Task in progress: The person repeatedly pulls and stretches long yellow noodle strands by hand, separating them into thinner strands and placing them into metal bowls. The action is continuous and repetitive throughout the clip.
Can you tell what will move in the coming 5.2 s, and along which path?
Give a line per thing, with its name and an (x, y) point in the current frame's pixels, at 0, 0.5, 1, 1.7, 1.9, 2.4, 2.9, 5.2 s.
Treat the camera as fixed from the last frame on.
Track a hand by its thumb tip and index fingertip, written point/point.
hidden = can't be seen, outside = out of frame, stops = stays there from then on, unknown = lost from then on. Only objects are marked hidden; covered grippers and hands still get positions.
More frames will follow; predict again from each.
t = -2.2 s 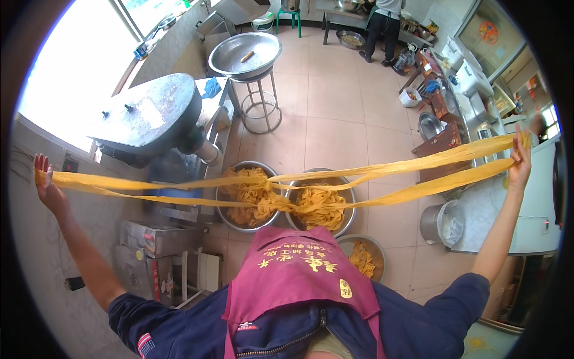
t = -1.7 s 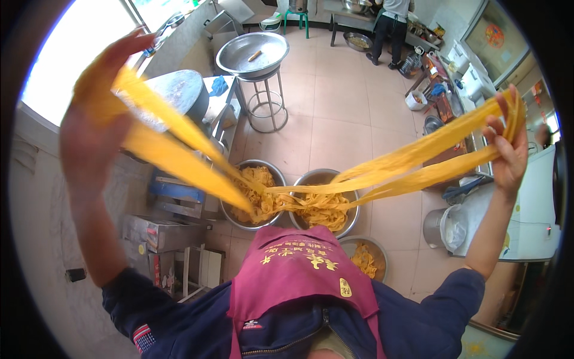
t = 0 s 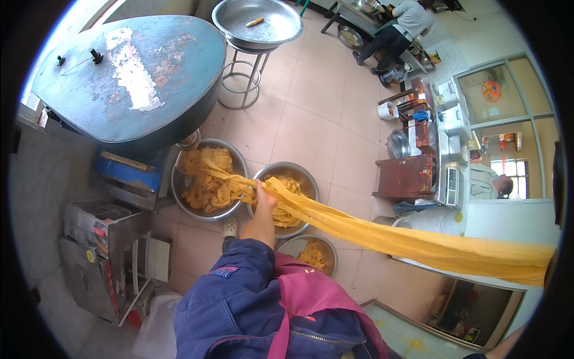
bunch of long yellow noodle strands: (368, 233) (376, 252) (374, 202) (331, 221) (340, 229) (338, 224) (355, 260) (362, 251)
left hand: (255, 179)/(271, 178) (272, 201)/(273, 202) (271, 188)/(272, 182) (344, 242)/(353, 234) (344, 246)/(348, 245) (205, 238)/(209, 210) (354, 265)/(349, 244) (222, 189)/(225, 193)

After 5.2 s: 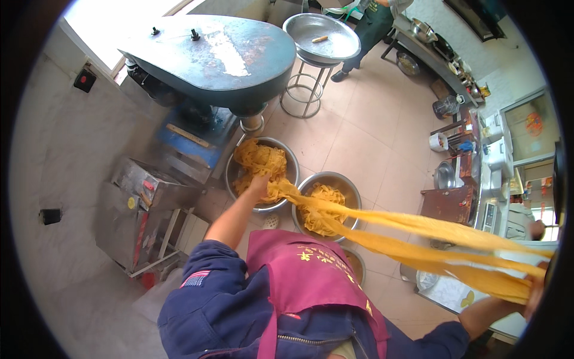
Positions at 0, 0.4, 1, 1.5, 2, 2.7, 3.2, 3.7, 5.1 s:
bunch of long yellow noodle strands: (386, 229) (380, 235) (378, 217) (338, 212) (389, 200) (464, 229) (381, 219) (359, 224) (361, 191)
left hand: (279, 173)/(279, 180) (275, 183)/(281, 180) (258, 180)/(270, 183) (310, 174)/(334, 139) (403, 216)/(421, 180) (451, 220)/(476, 192) (322, 176)/(329, 130) (284, 168)/(290, 115) (377, 219)/(389, 172)

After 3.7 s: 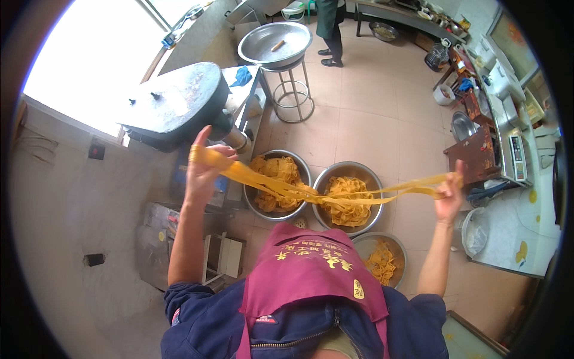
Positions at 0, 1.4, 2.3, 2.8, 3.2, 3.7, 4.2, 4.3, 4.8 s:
bunch of long yellow noodle strands: (309, 195) (304, 163) (326, 183) (288, 185) (284, 196) (285, 190) (356, 172) (434, 147) (421, 155)
left hand: (223, 170)/(209, 129) (302, 182)/(295, 132) (310, 172)/(334, 175) (152, 204)/(154, 188) (116, 225)/(115, 219) (96, 208)/(89, 199) (303, 253)/(307, 138) (432, 239)/(442, 166) (352, 180)/(360, 163)
right hand: (457, 182)/(458, 162) (323, 193)/(325, 167) (346, 180)/(339, 188) (486, 154)/(478, 142) (495, 143)/(489, 134) (515, 134)/(511, 125) (483, 156)/(458, 109) (466, 177)/(434, 110) (475, 188)/(438, 123)

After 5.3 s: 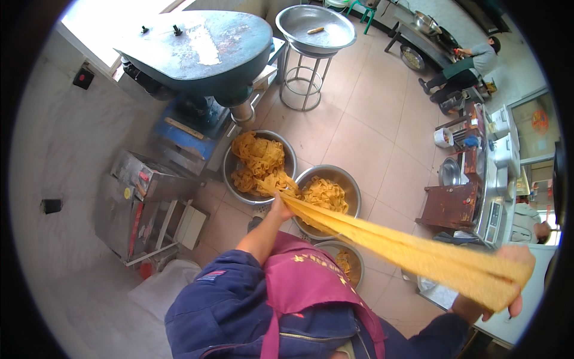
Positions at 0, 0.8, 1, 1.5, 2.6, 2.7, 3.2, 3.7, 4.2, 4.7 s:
bunch of long yellow noodle strands: (395, 247) (279, 196) (274, 203) (260, 224) (279, 206) (273, 206) (273, 183) (313, 204) (302, 168) (335, 173)
left hand: (279, 189)/(294, 196) (283, 211)/(285, 208) (263, 220)/(270, 219) (243, 185)/(233, 176) (235, 174)/(240, 163) (236, 171)/(240, 159) (262, 170)/(278, 174) (268, 170)/(274, 168) (225, 112)/(241, 89) (273, 102)/(305, 101)
right hand: (514, 312)/(498, 304) (292, 190)/(299, 193) (270, 202)/(269, 204) (271, 219)/(269, 218) (296, 226)/(293, 228) (297, 222)/(293, 222) (271, 185)/(271, 194) (349, 221)/(349, 226) (402, 214)/(399, 215) (393, 208)/(388, 196)

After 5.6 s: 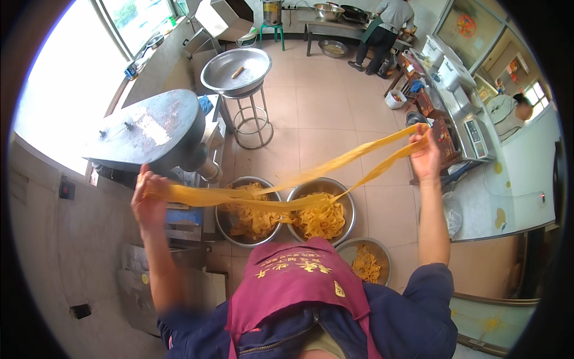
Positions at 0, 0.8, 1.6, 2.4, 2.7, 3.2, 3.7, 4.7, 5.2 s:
bunch of long yellow noodle strands: (287, 196) (273, 230) (280, 152) (277, 150) (279, 154) (289, 210) (257, 201) (368, 155) (390, 190)
left hand: (147, 183)/(148, 162) (169, 178)/(158, 144) (278, 176)/(279, 102) (286, 168)/(275, 102) (253, 159)/(266, 136) (121, 212)/(124, 206) (102, 198)/(104, 179) (242, 204)/(247, 207) (272, 210)/(282, 203)
right hand: (430, 131)/(423, 126) (444, 147)/(419, 116) (281, 182)/(282, 130) (277, 178)/(280, 149) (314, 150)/(310, 128) (442, 127)/(437, 119) (436, 132)/(420, 118) unknown

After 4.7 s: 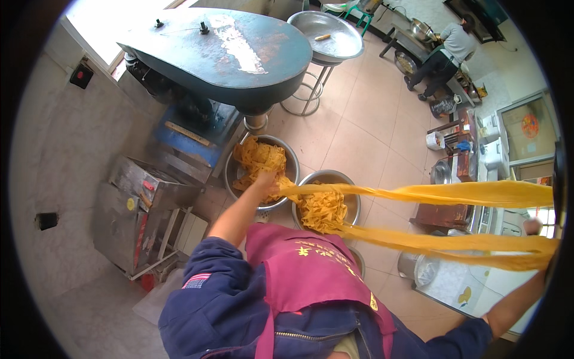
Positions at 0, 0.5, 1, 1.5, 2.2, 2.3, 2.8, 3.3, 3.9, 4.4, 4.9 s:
bunch of long yellow noodle strands: (413, 196) (408, 232) (410, 205) (333, 194) (335, 197) (346, 211) (367, 214) (353, 192) (376, 195) (380, 188) (377, 185)
left hand: (276, 171)/(278, 175) (296, 189)/(308, 188) (272, 171)/(276, 166) (293, 161)/(294, 153) (297, 185)/(319, 195) (279, 184)/(301, 187) (276, 164)/(284, 155) (316, 141)/(339, 116) (374, 183)/(380, 175) (382, 203)/(397, 185) (375, 191)/(383, 180)

